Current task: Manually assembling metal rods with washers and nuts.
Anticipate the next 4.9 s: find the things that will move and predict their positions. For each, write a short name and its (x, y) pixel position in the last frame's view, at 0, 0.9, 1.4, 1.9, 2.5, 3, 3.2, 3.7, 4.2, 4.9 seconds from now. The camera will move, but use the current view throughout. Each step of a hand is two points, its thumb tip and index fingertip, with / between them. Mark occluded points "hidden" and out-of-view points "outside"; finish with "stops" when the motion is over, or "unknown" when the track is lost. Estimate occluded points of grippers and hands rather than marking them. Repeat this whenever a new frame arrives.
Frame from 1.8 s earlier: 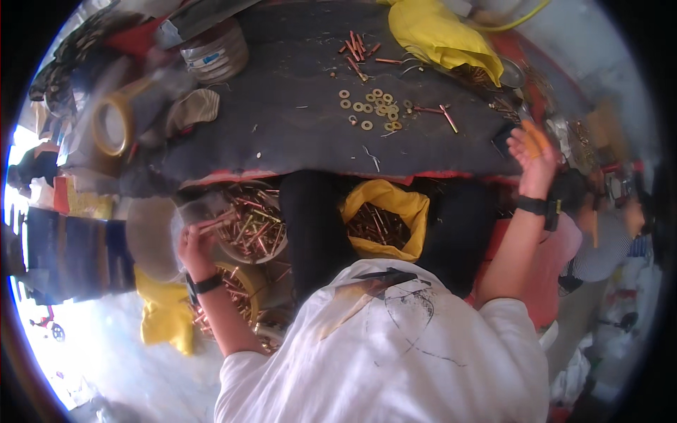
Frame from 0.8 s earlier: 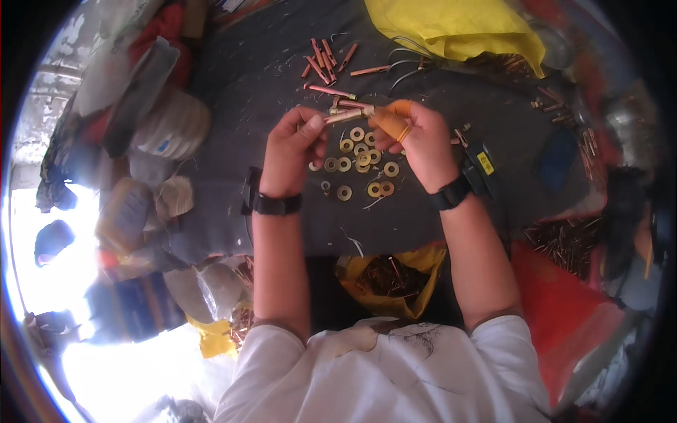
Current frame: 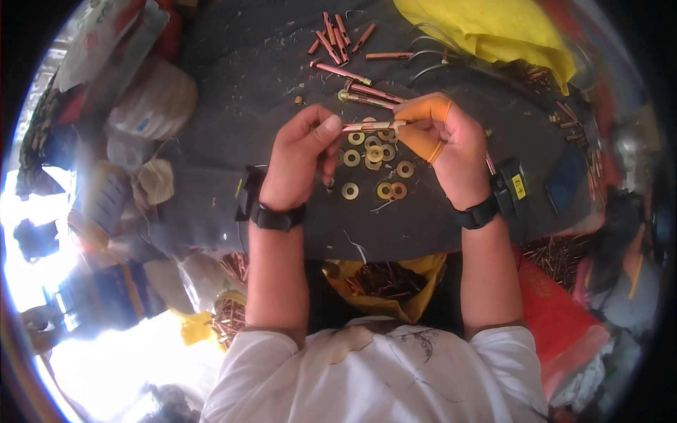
brass-coloured anchor bolt with nut: (368, 100) (368, 100) (368, 100) (368, 100) (368, 100) (350, 101) (335, 107) (374, 122) (373, 122) (361, 124)
left hand: (335, 115)/(339, 130) (343, 112)/(346, 131) (347, 112)/(350, 129) (343, 111)/(346, 129) (377, 175)/(384, 181) (367, 129)/(374, 130) (338, 107)/(353, 106) (362, 125)/(363, 123) (357, 125)/(357, 129) (346, 123)/(347, 126)
right hand: (400, 121)/(402, 116) (415, 126)/(411, 114) (413, 124)/(416, 94) (408, 134)/(405, 123) (402, 121)/(403, 101) (374, 126)/(380, 123) (361, 142)/(359, 135) (409, 101)/(407, 106) (405, 114)/(403, 111) (400, 117)/(396, 97)

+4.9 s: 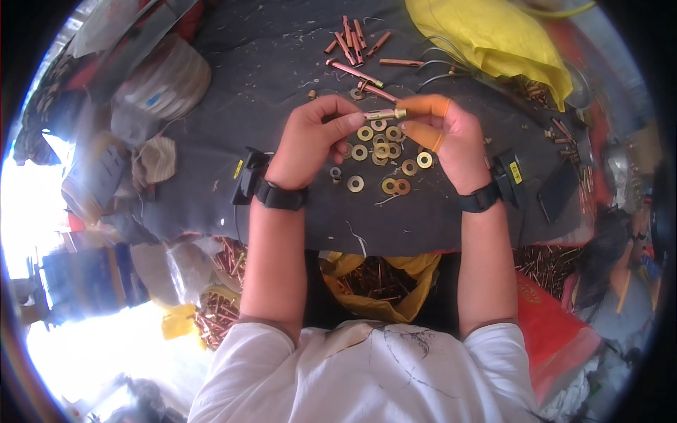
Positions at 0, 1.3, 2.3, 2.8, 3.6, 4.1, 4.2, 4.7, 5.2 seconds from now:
left hand: (361, 115)/(361, 119) (361, 112)/(362, 120) (359, 113)/(362, 122) (360, 114)/(363, 123) (396, 179)/(398, 175) (335, 145)/(325, 135) (342, 153)/(333, 135) (331, 140)/(330, 137) (325, 135)/(329, 125)
right hand: (412, 115)/(409, 97) (409, 126)/(409, 111) (410, 125)/(407, 115) (406, 129)/(402, 113) (407, 125)/(405, 112) (403, 125)/(401, 99) (400, 127)/(401, 98) (398, 134)/(392, 118) (352, 182)/(346, 177)

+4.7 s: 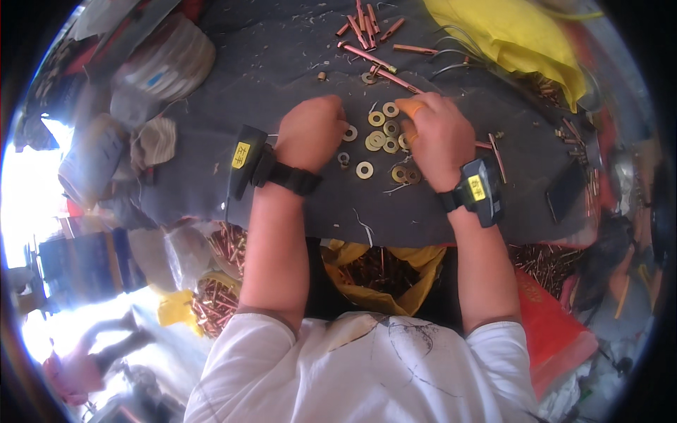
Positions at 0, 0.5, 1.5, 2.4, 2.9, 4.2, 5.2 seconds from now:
copper-coloured anchor bolt: (398, 80) (398, 80) (398, 80) (398, 80) (402, 84) (406, 93) (408, 106)
left hand: (339, 124)/(338, 122) (333, 120)/(337, 109) (359, 110)/(346, 110) (359, 106)/(349, 107) (367, 111)/(357, 116) (392, 91)/(385, 100) (359, 94)/(354, 107)
right hand: (409, 122)/(404, 105) (360, 169)/(354, 163) (387, 143)/(379, 132) (413, 117)/(418, 112) (425, 105)/(432, 95) (460, 89)/(454, 87) (414, 110)/(420, 103)

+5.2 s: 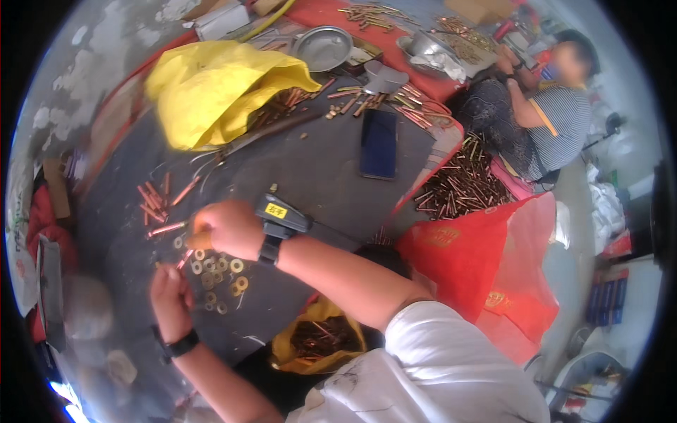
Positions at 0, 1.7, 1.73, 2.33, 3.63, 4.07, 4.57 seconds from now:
copper-coloured anchor bolt: (184, 259) (151, 257) (149, 261) (167, 250) (184, 260) (186, 262) (207, 224)
left hand: (170, 268)/(177, 276) (140, 281)/(149, 271) (141, 280)/(151, 269) (154, 263)/(167, 260) (171, 268)/(185, 269) (170, 265)/(185, 264) (189, 235)/(205, 240)
right hand: (198, 249)/(201, 237) (231, 149)/(218, 167) (233, 150)/(219, 168) (206, 228)/(196, 197) (191, 257)/(196, 243) (192, 254)/(198, 241) (222, 213)/(220, 205)

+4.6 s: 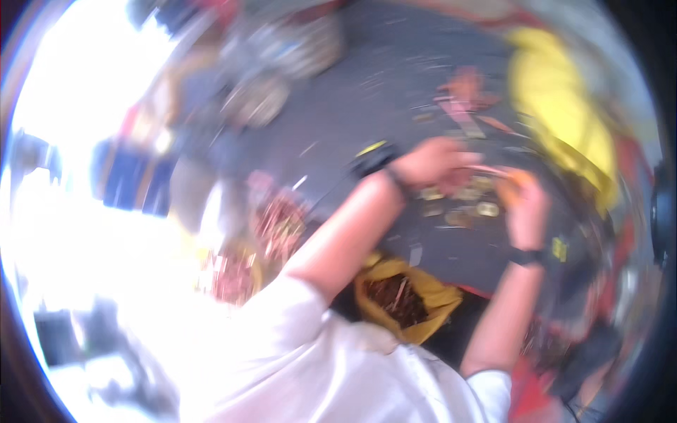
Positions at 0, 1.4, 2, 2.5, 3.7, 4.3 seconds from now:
copper-coloured anchor bolt: (484, 169) (441, 161) (449, 164) (449, 154) (444, 171) (442, 163)
left hand: (470, 155)/(464, 169) (433, 160)/(427, 163) (431, 153)/(426, 155) (433, 145)/(430, 144) (433, 149)/(424, 156) (432, 143)/(425, 152)
right hand: (499, 180)/(499, 173) (455, 167)/(458, 165) (458, 174)/(469, 171) (469, 168)/(474, 168) (461, 175)/(471, 172) (460, 175)/(467, 175)

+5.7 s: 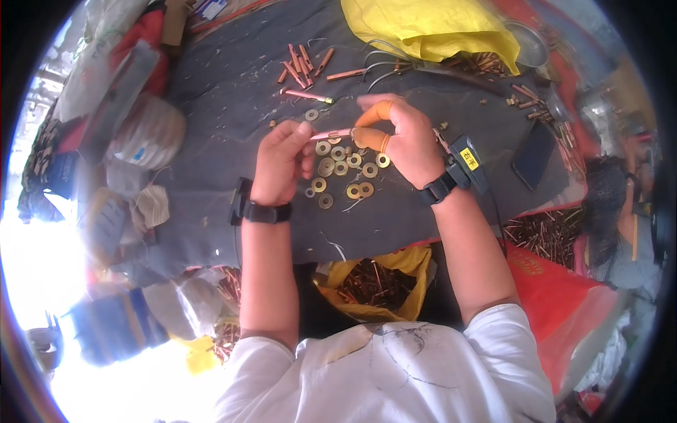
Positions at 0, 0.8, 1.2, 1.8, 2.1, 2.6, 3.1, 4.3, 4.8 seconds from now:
copper-coloured anchor bolt: (331, 134) (335, 134) (330, 135) (332, 136) (359, 170) hidden hidden hidden hidden
pink anchor bolt with greenish tip: (307, 95) (307, 95) (307, 95) (307, 95) (307, 95) (307, 95) (308, 114) (334, 124) (341, 125)
left hand: (304, 123)/(310, 135) (307, 126)/(310, 138) (304, 124)/(309, 136) (307, 125)/(312, 137) (326, 154)/(337, 161) (322, 126)/(327, 96) (301, 125)/(307, 114) (304, 122)/(310, 136) (312, 125)/(315, 138)
right hand: (360, 130)/(364, 118) (360, 136)/(362, 113) (357, 134)/(359, 127) (353, 137)/(360, 128) (369, 116)/(376, 122) (352, 153)/(336, 140) (354, 169)/(352, 161) (358, 121)/(363, 116) (364, 116)/(365, 114)

